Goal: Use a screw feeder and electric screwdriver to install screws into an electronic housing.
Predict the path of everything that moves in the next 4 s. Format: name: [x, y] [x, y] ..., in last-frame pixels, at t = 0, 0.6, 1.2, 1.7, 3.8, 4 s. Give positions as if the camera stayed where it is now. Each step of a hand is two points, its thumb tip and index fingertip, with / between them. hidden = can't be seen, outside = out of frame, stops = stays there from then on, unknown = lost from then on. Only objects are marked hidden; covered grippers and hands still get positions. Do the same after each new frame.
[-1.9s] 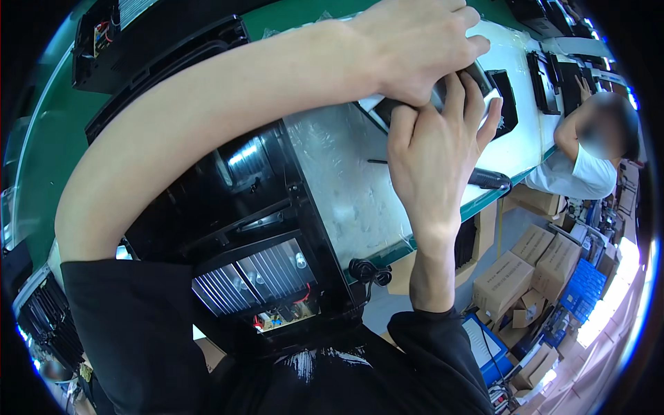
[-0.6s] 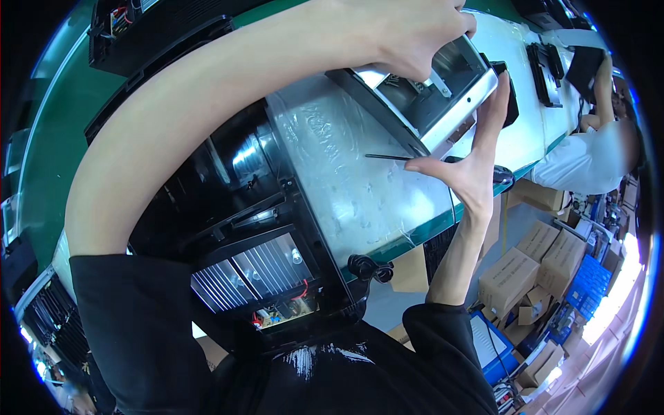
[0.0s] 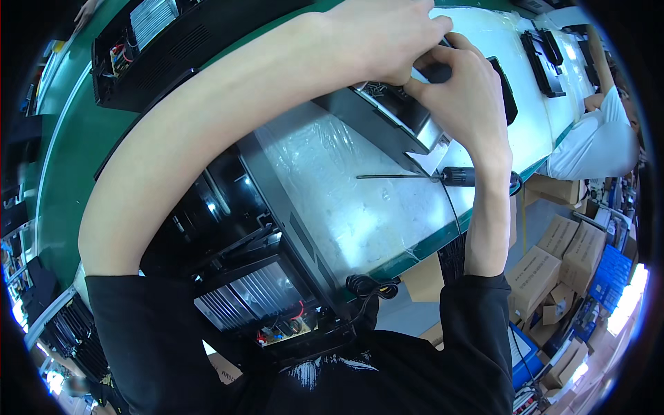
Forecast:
silver and black screw feeder: [392, 110] [388, 107] [388, 79] [388, 82] [392, 87] [386, 85]
left hand: [408, 62]/[426, 31] [401, 49]/[445, 15] [397, 4]/outside [392, 4]/outside [393, 9]/outside [389, 8]/outside
right hand: [408, 81]/[422, 68] [407, 79]/[415, 52] [458, 90]/[442, 80] [456, 99]/[443, 88] unknown

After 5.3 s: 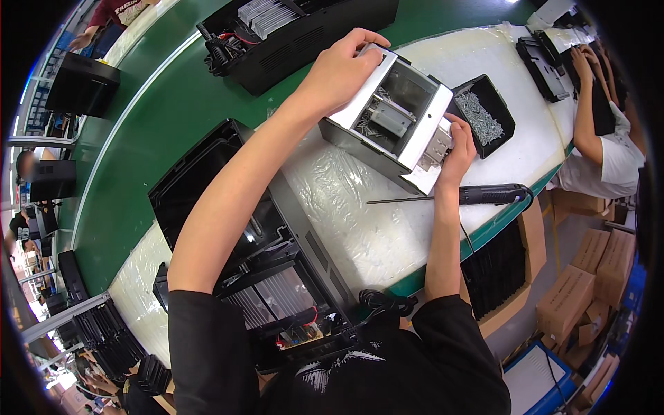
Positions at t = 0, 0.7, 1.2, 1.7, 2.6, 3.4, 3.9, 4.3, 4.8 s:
silver and black screw feeder: [388, 119] [387, 120] [390, 120] [387, 120] [378, 144] [390, 148] stops
left hand: [379, 54]/[380, 48] [376, 55]/[381, 42] [377, 54]/[383, 45] [375, 54]/[382, 44] [377, 96]/[387, 66] [336, 156]/[362, 128] [353, 143]/[365, 132] [353, 143]/[362, 134] [348, 165]/[366, 141]
right hand: [456, 124]/[444, 115] [456, 124]/[443, 116] [456, 124]/[443, 117] [455, 124]/[443, 116] [448, 137]/[443, 126] [452, 157]/[445, 138] stops

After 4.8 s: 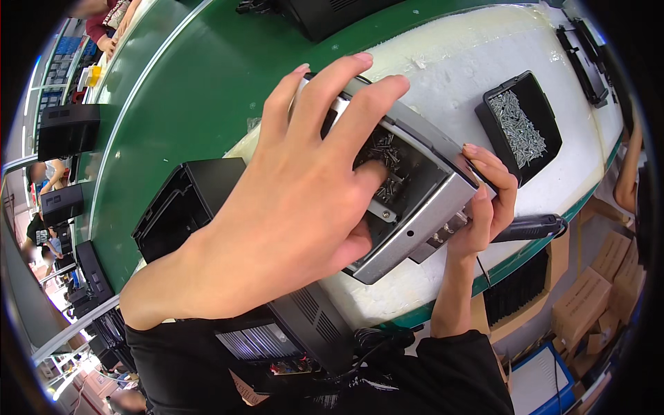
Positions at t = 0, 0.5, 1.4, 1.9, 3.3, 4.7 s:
left hand: [332, 216]/[356, 183] [331, 197]/[347, 174] [332, 187]/[351, 169] [331, 197]/[361, 177] [353, 193]/[365, 189] [334, 184]/[375, 165]

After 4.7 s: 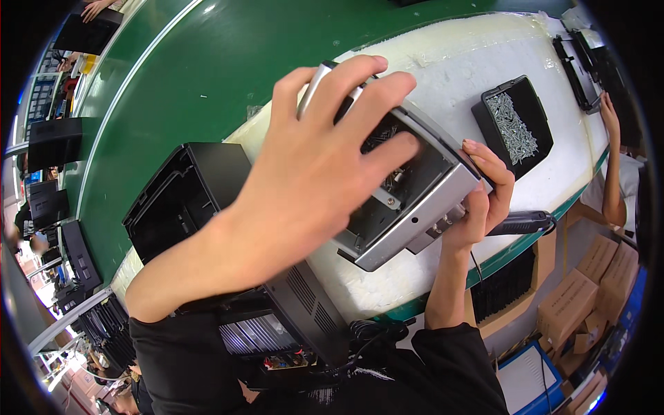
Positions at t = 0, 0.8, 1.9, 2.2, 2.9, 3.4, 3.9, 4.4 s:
silver and black screw feeder: [396, 176] [356, 105] [414, 225] [452, 293] [452, 226] [453, 219] [460, 237] [408, 208]
left hand: [342, 170]/[385, 152] [289, 90]/[332, 38] [334, 249]/[361, 215] [383, 222]/[431, 184] [454, 223]/[544, 235] [465, 190]/[523, 184] [354, 266]/[361, 262] [346, 262]/[357, 247]
right hand: [479, 183]/[476, 157] [396, 166]/[465, 48] [460, 268]/[497, 225] [464, 277]/[511, 222] [490, 285]/[535, 247] [479, 274]/[534, 244] [462, 268]/[508, 217] [444, 281]/[486, 249]

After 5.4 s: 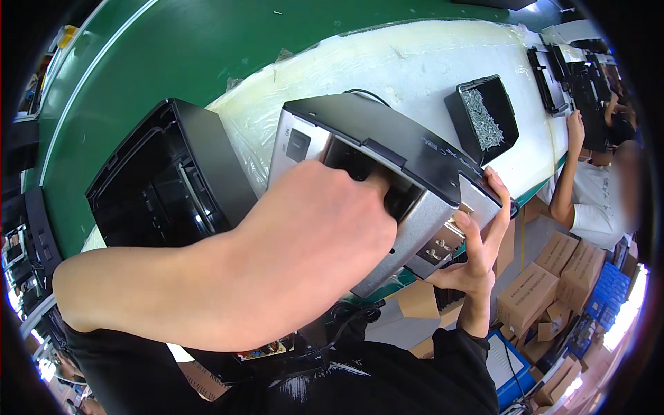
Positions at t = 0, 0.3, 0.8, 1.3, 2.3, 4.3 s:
silver and black screw feeder: [386, 187] [393, 182] [397, 186] [396, 188] [396, 175] [419, 221]
left hand: [324, 241]/[333, 227] [342, 230]/[351, 216] [357, 226]/[364, 213] [362, 233]/[367, 223] [358, 223]/[355, 218] [457, 158]/[529, 167]
right hand: [422, 249]/[452, 212] [421, 246]/[455, 202] [422, 245]/[460, 197] [422, 245]/[465, 200] [421, 251]/[473, 197] [423, 245]/[476, 190]

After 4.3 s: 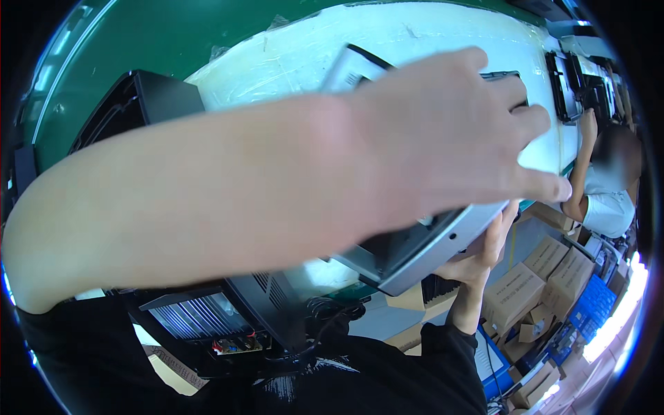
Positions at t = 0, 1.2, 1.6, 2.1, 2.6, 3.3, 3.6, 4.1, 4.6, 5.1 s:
silver and black screw feeder: [420, 223] [359, 151] [347, 143] [339, 140] [347, 140] [369, 144] [378, 146] [368, 147] [369, 149] [328, 154]
left hand: [477, 162]/[556, 187] [303, 13]/outside [291, 5]/outside [281, 1]/outside [288, 8]/outside [313, 11]/outside [328, 12]/outside [317, 9]/outside [307, 9]/outside [274, 8]/outside
right hand: [421, 248]/[490, 200] [394, 246]/[498, 171] [413, 237]/[494, 179] [416, 237]/[495, 189] [416, 243]/[498, 197] [428, 224]/[507, 188] [427, 220]/[507, 187] [429, 203]/[503, 174] [438, 211]/[505, 187] [432, 206]/[507, 185]

